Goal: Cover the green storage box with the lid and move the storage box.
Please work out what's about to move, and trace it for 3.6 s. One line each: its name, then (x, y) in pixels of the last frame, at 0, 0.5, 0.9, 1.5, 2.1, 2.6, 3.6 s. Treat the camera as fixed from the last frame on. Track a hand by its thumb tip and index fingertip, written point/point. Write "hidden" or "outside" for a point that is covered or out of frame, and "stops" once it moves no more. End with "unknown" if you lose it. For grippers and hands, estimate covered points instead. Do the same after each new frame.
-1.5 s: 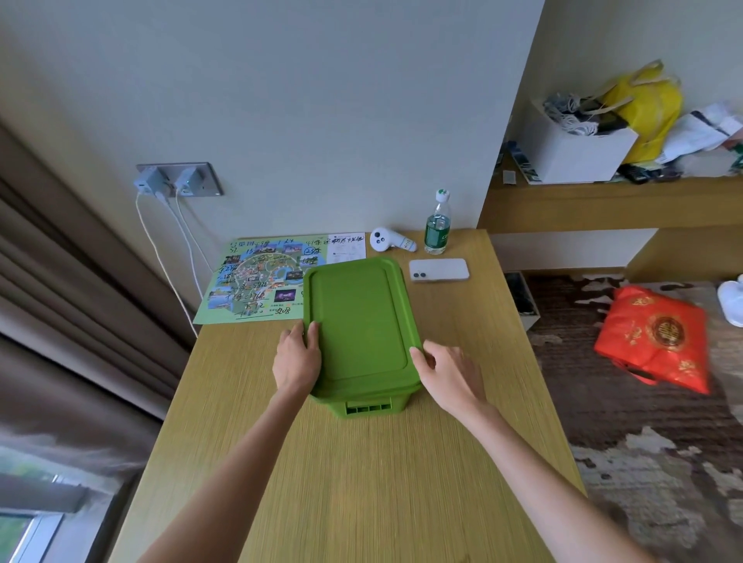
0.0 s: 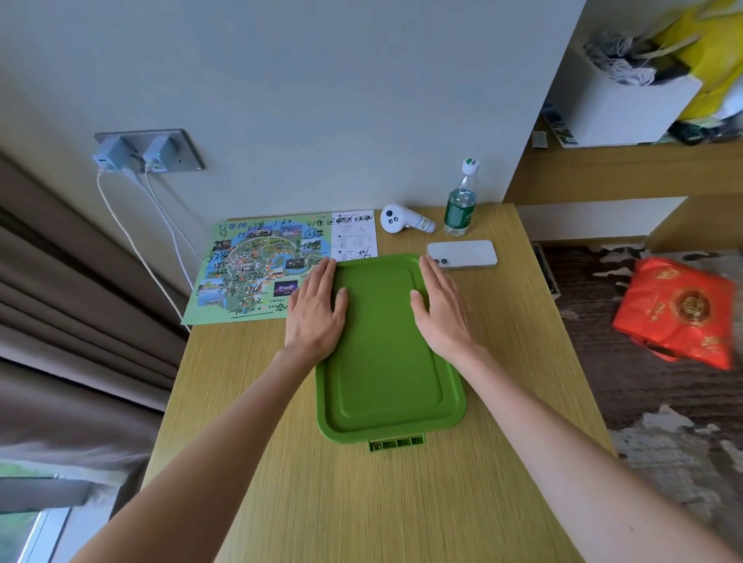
green plastic lid: (387, 346) (384, 348) (382, 347) (380, 343) (291, 252) (241, 211) (234, 200)
green storage box: (388, 360) (388, 360) (389, 355) (390, 350) (307, 273) (260, 236) (254, 233)
left hand: (342, 287)/(329, 258) (363, 251)/(357, 256) (372, 252)/(360, 272) (361, 253)/(356, 272) (224, 205)/(233, 226) (161, 193)/(172, 213) (163, 192)/(170, 212)
right hand: (414, 289)/(426, 254) (433, 336)/(438, 340) (434, 398)/(435, 426) (405, 408)/(431, 418) (356, 265)/(378, 275) (297, 204)/(317, 204) (286, 186)/(306, 187)

